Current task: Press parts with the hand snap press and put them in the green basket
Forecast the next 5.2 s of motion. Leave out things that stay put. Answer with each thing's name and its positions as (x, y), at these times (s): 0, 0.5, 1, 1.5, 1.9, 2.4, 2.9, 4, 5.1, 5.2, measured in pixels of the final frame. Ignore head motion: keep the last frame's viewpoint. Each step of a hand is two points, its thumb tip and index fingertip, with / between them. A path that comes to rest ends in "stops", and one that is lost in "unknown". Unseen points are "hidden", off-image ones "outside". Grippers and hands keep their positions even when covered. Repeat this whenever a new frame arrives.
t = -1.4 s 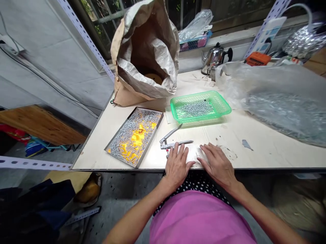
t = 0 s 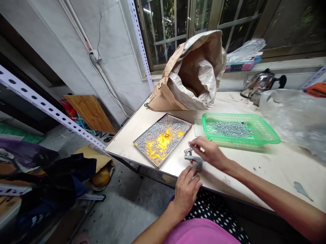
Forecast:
silver hand snap press: (194, 158) (197, 159) (196, 156) (197, 157) (196, 157) (196, 156) (197, 156) (197, 155) (202, 160) (203, 160)
small silver metal pin: hidden hidden hidden hidden hidden hidden (189, 159) (195, 161) (198, 164) (198, 164)
left hand: (200, 184)/(201, 179) (158, 143)/(159, 144) (159, 142)/(159, 146) (157, 140)/(158, 145) (156, 140)/(155, 143) (183, 160)/(184, 165) (191, 159)/(187, 161) (199, 160)/(191, 162) (205, 164)/(196, 165) (205, 165)/(196, 166)
right hand: (193, 146)/(190, 147) (227, 134)/(223, 125) (208, 159)/(205, 156) (210, 161)/(205, 155) (208, 161)/(205, 155) (208, 160)/(206, 154) (206, 162)/(206, 154) (207, 161)/(206, 155) (215, 165)/(212, 167) (216, 166)/(213, 168)

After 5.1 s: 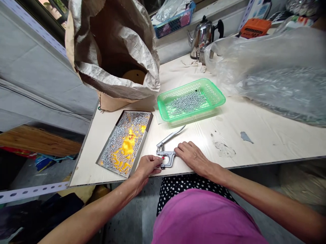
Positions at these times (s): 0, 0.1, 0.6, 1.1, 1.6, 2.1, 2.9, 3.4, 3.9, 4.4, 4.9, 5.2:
silver hand snap press: (168, 152) (168, 152) (169, 152) (170, 153) (171, 154) (172, 155) (172, 154) (173, 155) (174, 157) (174, 158) (183, 160) (185, 156)
small silver metal pin: (162, 161) (163, 161) (164, 161) (165, 162) (165, 163) (163, 159) (166, 162) (167, 162) (168, 165) (167, 166) hidden hidden
left hand: (168, 159)/(162, 162) (168, 159)/(162, 162) (167, 159)/(162, 161) (165, 169)/(168, 170) (165, 177)/(170, 178) (164, 158)/(162, 161) (167, 161)/(165, 164) (170, 163)/(167, 164) (171, 167)/(168, 167) (169, 167)/(167, 169) (186, 164)/(187, 147) (189, 160)/(187, 149)
right hand: (179, 153)/(177, 155) (180, 153)/(178, 156) (179, 154)/(178, 155) (182, 140)/(176, 137) (179, 134)/(181, 137) (179, 134)/(181, 137) (181, 133)/(182, 136) (181, 133)/(182, 136) (188, 162)/(179, 138) (188, 161)/(178, 142) (190, 163)/(182, 141) (193, 159)/(195, 152)

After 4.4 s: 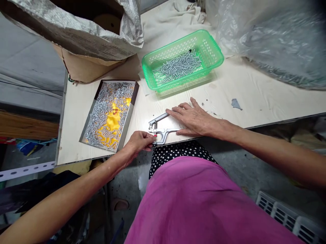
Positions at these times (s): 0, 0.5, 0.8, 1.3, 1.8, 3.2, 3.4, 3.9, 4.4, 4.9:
silver hand snap press: (162, 130) (171, 131) (173, 127) (165, 122) (157, 125) (155, 126) (157, 126) (159, 127) stops
small silver metal pin: hidden hidden hidden hidden hidden hidden hidden (148, 136) (153, 134) (154, 133)
left hand: (156, 139)/(155, 141) (174, 134)/(175, 118) (176, 130)/(175, 120) (175, 128)/(174, 117) (191, 150)/(186, 132) (115, 125)/(118, 128) (112, 125)/(117, 127) (149, 136)/(148, 138) (155, 133)/(151, 139) (157, 134)/(153, 137)
right hand: (176, 132)/(166, 113) (177, 133)/(170, 112) (181, 129)/(183, 122) (177, 125)/(177, 111) (172, 107)/(172, 106) (162, 132)/(161, 130) (165, 130)/(165, 129) (170, 127)/(171, 130) (171, 126)/(172, 128) (172, 125)/(171, 127)

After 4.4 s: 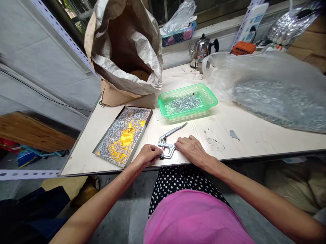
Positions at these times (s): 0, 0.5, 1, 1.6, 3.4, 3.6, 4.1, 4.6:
silver hand snap press: (169, 145) (169, 145) (169, 148) (168, 147) (178, 139) (176, 137) (165, 145) (164, 148)
left hand: (164, 150)/(160, 156) (166, 153)/(162, 155) (169, 157)/(160, 159) (167, 157)/(160, 160) (183, 145)/(182, 138) (176, 143)/(176, 132) (160, 148)/(155, 151) (156, 156)/(156, 153)
right hand: (179, 146)/(179, 149) (180, 146)/(178, 148) (179, 155)/(174, 132) (179, 152)/(174, 133) (179, 148)/(183, 140) (181, 149)/(180, 132) (178, 151)/(174, 145) (177, 150)/(173, 148)

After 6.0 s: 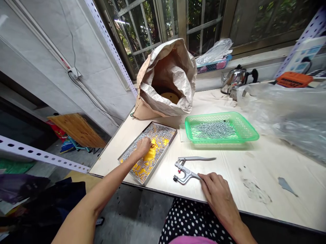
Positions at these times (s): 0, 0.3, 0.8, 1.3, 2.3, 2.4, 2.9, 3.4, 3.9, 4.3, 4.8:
silver hand snap press: (186, 170) (187, 170) (189, 170) (188, 170) (188, 171) (187, 170) (187, 173) (187, 175) (185, 174) (196, 176) (193, 174)
small silver metal pin: hidden hidden hidden (178, 172) (180, 178) (180, 177) (179, 181) (180, 182) (179, 182) hidden hidden
left hand: (151, 144)/(150, 146) (150, 144)/(150, 145) (150, 147)/(152, 149) (180, 171)/(177, 172) (186, 179)/(178, 179) (186, 180)/(177, 180) (187, 184)/(178, 183) (186, 186)/(177, 185) (181, 180)/(176, 185) (199, 185)/(200, 165) (202, 179)/(198, 176)
right hand: (203, 181)/(198, 175) (201, 180)/(198, 174) (201, 179)/(199, 174) (200, 178)/(198, 173) (201, 179)/(195, 172) (202, 179)/(195, 172) (201, 180)/(195, 174) (198, 182)/(197, 157) (199, 180)/(200, 167) (205, 188)/(203, 168) (205, 177)/(207, 178)

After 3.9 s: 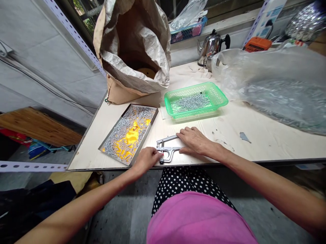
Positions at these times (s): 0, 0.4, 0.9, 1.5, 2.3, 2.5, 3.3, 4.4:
silver hand snap press: (168, 148) (177, 148) (174, 147) (169, 148) (172, 142) stops
small silver metal pin: (162, 156) hidden hidden hidden (151, 87) hidden hidden hidden
left hand: (163, 154)/(160, 159) (180, 154)/(180, 137) (182, 148)/(179, 147) (164, 153)/(158, 155) (149, 91)/(150, 89) (136, 121)/(137, 125) (134, 132)/(137, 133) (167, 145)/(161, 148)
right hand: (180, 150)/(180, 139) (185, 155)/(182, 139) (185, 146)/(186, 147) (181, 153)/(178, 150) (183, 145)/(182, 147) stops

